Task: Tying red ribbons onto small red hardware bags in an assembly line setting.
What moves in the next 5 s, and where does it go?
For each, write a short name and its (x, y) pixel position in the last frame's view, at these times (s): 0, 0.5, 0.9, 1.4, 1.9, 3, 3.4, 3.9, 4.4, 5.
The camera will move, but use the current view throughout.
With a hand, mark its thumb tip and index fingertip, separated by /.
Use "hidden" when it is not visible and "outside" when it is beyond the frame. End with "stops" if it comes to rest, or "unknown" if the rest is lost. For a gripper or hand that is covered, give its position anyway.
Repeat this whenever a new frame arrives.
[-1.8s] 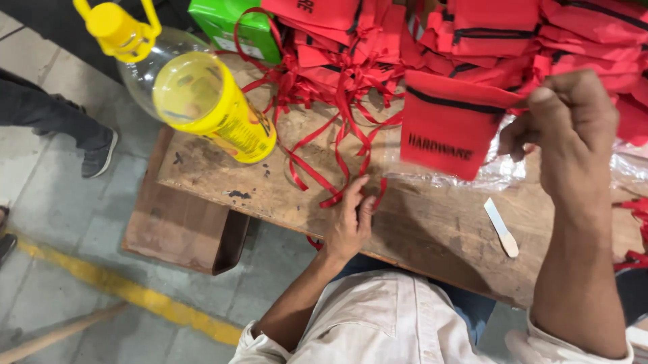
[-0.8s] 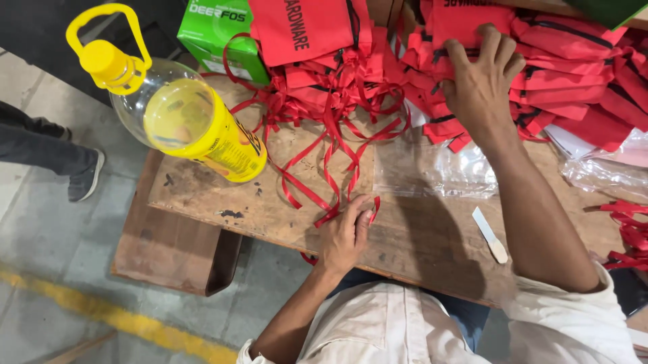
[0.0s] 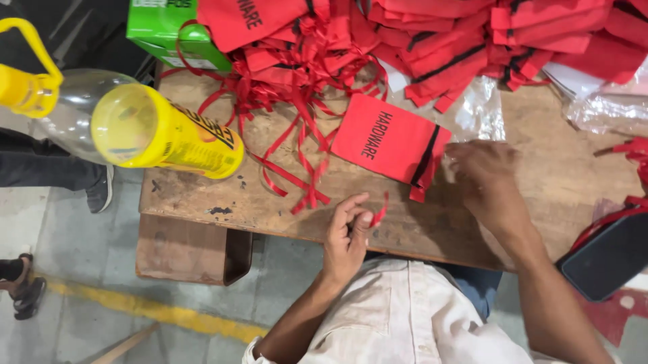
red HARDWARE zipper bag: (390, 142) (390, 142) (397, 149) (403, 156) (407, 156) (401, 153) stops
red satin ribbon: (380, 212) (434, 221) (417, 233) (409, 238) (411, 239) (423, 249) (422, 248) (417, 250) (422, 250) (422, 247)
left hand: (368, 213)/(365, 196) (419, 214)/(413, 191) (410, 205)/(421, 196) (418, 218)/(419, 201) (426, 219)/(429, 202) (418, 209)/(420, 197) (419, 214)/(421, 199) (420, 211)/(420, 203) (421, 215)/(422, 202) (420, 216)/(422, 201)
right hand: (460, 184)/(442, 162) (455, 215)/(445, 212) (455, 208)/(441, 212) (444, 190)/(432, 189) (449, 193)/(436, 192) (439, 215)/(434, 234) (431, 213)/(427, 232) (432, 233)/(442, 207) (443, 219)/(435, 222) (441, 214)/(435, 221)

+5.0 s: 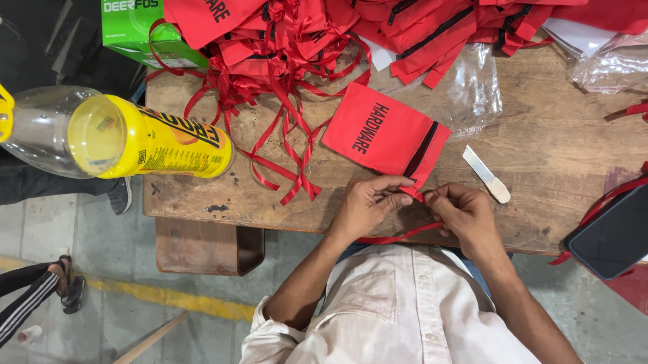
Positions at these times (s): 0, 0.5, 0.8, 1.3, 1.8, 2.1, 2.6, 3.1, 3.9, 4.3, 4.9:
red HARDWARE zipper bag: (386, 133) (385, 131) (386, 131) (389, 131) (388, 130) (386, 134) (385, 136) (381, 141) (399, 169) (409, 265) (399, 242)
red satin ribbon: (413, 232) (411, 229) (411, 225) (408, 225) (405, 233) (402, 231) (397, 228) (406, 202) (400, 213) (377, 256) (403, 207)
left hand: (408, 200)/(410, 184) (402, 194)/(407, 185) (406, 201)/(405, 180) (395, 195)/(401, 178) (394, 194)/(397, 185) (386, 190)/(383, 183) (392, 200)/(393, 190) (405, 214)/(402, 204) (394, 226)/(398, 207) (399, 259)/(405, 246) (397, 225)/(391, 202)
right hand: (432, 195)/(427, 203) (424, 196)/(422, 202) (419, 194)/(421, 199) (415, 195)/(416, 200) (405, 205)/(410, 181) (412, 200)/(409, 185) (407, 201)/(403, 182) (415, 186)/(410, 177) (422, 237)/(411, 227) (412, 266)/(398, 240) (421, 200)/(414, 194)

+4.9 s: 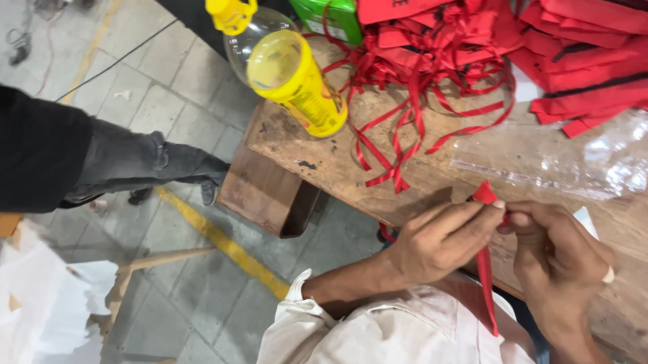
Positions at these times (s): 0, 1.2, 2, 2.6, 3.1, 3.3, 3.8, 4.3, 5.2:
red HARDWARE zipper bag: (485, 248) (510, 248) (496, 244) (505, 258) (508, 249) (507, 254) (516, 253) (501, 246) (509, 249)
red satin ribbon: (503, 216) (501, 224) (490, 212) (503, 224) (500, 230) (498, 233) (498, 226) (492, 223) (504, 238)
left hand: (490, 231)/(502, 204) (492, 220)/(502, 223) (484, 208)/(497, 207) (507, 228)/(513, 212) (504, 222)/(525, 204) (501, 227)/(524, 211) (512, 222)/(512, 212) (487, 212)/(494, 215) (508, 219)/(507, 214)
right hand: (521, 218)/(518, 209) (507, 231)/(536, 220) (510, 235)/(514, 228) (529, 229)/(531, 208) (522, 220)/(516, 209) (523, 221)/(510, 214) (505, 238)/(504, 212) (514, 237)/(531, 226) (530, 257)/(535, 251)

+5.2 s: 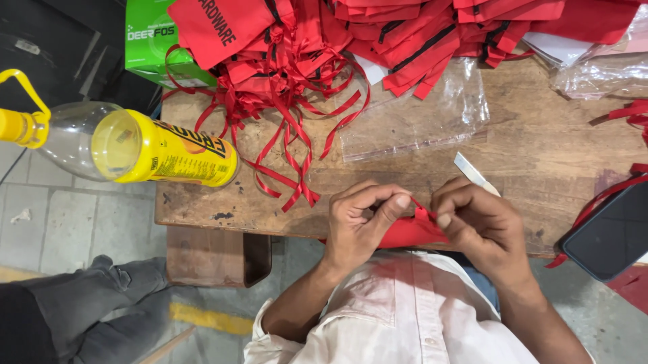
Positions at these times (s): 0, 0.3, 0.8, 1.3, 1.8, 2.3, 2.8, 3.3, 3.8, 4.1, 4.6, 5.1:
red HARDWARE zipper bag: (410, 230) (434, 226) (560, 50) (565, 68) (565, 68) (565, 68) (565, 68) (565, 68) (553, 57) (501, 103) (230, 75) (209, 20)
small knife with pale handle: (476, 175) (476, 175) (476, 175) (506, 163) (413, 222) (430, 230) (429, 202) (481, 195) (473, 193) stops
red satin ribbon: (421, 210) (438, 211) (437, 163) (446, 170) (453, 173) (427, 142) (444, 137) (459, 122) (445, 144) (502, 156) (276, 78) (265, 64)
left hand: (405, 199)/(405, 194) (423, 222)/(422, 212) (393, 208)/(391, 203) (384, 226)/(383, 215) (406, 236)/(421, 223) (405, 186)/(419, 199) (411, 221)/(409, 216) (329, 180)/(298, 155) (329, 188)/(315, 170) (332, 184)/(323, 170) stops
right hand: (440, 223)/(441, 216) (468, 220)/(453, 184) (543, 113)/(531, 87) (493, 186)/(512, 181) (433, 245)/(444, 234) (439, 239)/(432, 224) (440, 220)/(436, 211) (497, 205)/(503, 195) (546, 132)/(558, 125) (558, 89)/(560, 79) (258, 28)/(250, 48) outside

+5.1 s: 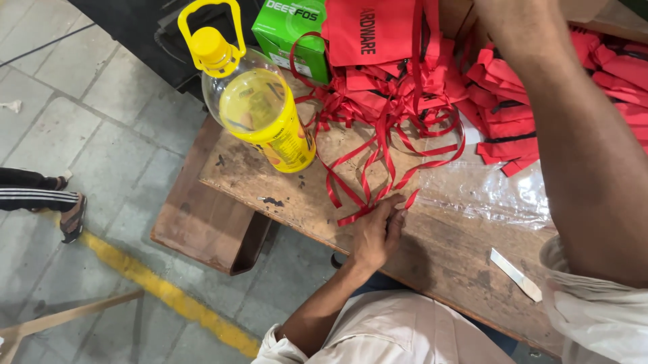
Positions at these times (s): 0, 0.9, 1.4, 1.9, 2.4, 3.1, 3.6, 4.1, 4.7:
red HARDWARE zipper bag: hidden (544, 43) (555, 54) (541, 51) (550, 88) (522, 192) (523, 197) (523, 197) (510, 215)
small knife with pale handle: (515, 274) (515, 274) (515, 274) (515, 274) (515, 274) (515, 274) (561, 271) (591, 253) (591, 253)
red satin ribbon: (410, 200) (423, 201) (425, 199) (424, 199) (426, 202) (470, 245) (495, 260) (520, 271) (505, 289)
left hand: (402, 212)/(402, 198) (415, 212)/(415, 199) (418, 210)/(418, 197) (417, 210)/(417, 197) (420, 211)/(421, 199) (458, 258)/(458, 241) (485, 269)/(485, 251) (508, 276)/(500, 242) (495, 267)/(517, 266)
right hand: outside/(428, 10) (515, 91)/(535, 62) (583, 73)/(580, 70) (531, 76)/(537, 72) (518, 140)/(534, 109) (552, 257)/(548, 227) (570, 286)/(582, 283) (524, 280)/(516, 272) (526, 271)/(514, 264)

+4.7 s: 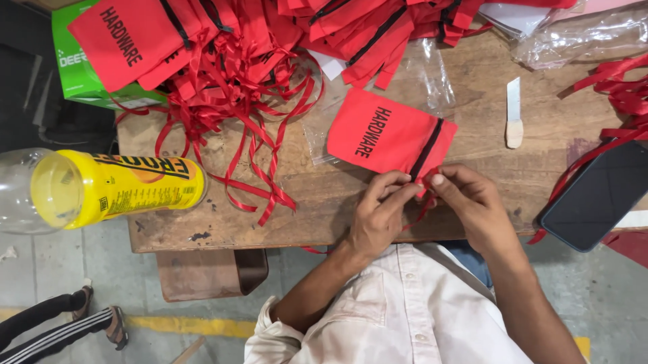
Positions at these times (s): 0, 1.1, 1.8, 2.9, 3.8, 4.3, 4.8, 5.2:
red satin ribbon: (423, 210) (421, 211) (420, 214) (416, 220) (420, 242) (417, 240) stops
left hand: (404, 194)/(417, 185) (404, 198)/(415, 188) (412, 202)/(416, 190) (413, 210)/(414, 195) (410, 197)/(412, 187) stops
right hand: (438, 180)/(428, 177) (436, 177)/(426, 172) (436, 177)/(425, 175) (436, 179)/(425, 180) (444, 211)/(434, 223) (441, 210)/(432, 222) stops

